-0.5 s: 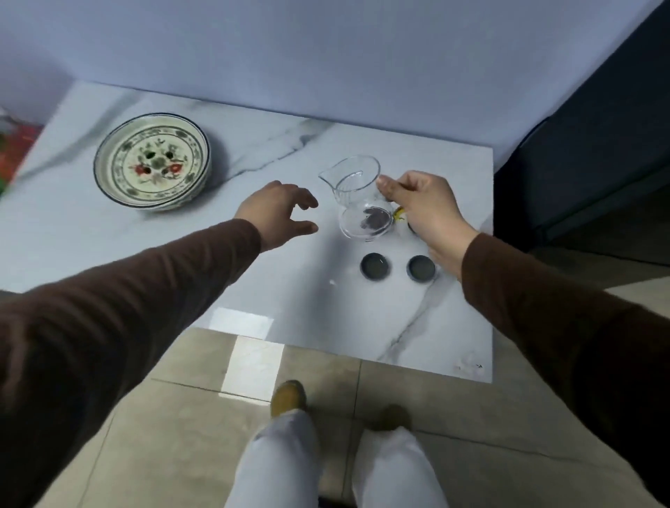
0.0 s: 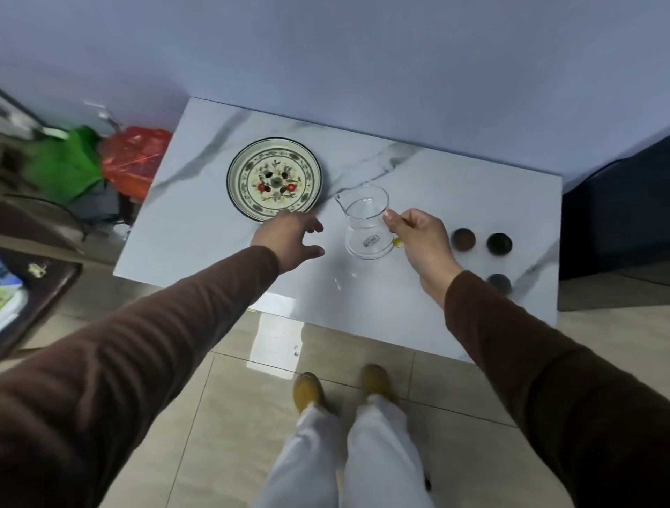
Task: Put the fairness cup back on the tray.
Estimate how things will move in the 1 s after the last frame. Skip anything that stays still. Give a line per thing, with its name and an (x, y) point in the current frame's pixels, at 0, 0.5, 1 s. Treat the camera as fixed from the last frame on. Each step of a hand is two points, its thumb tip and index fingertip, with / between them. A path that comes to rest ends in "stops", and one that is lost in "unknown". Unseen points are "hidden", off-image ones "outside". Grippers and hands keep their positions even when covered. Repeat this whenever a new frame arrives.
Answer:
clear glass fairness cup: (367, 221) (290, 182) (261, 167)
left hand: (322, 250)/(319, 229) (257, 200)/(255, 187) (233, 186)/(236, 179)
right hand: (385, 209)/(395, 232) (304, 174)/(313, 196) (279, 173)/(271, 178)

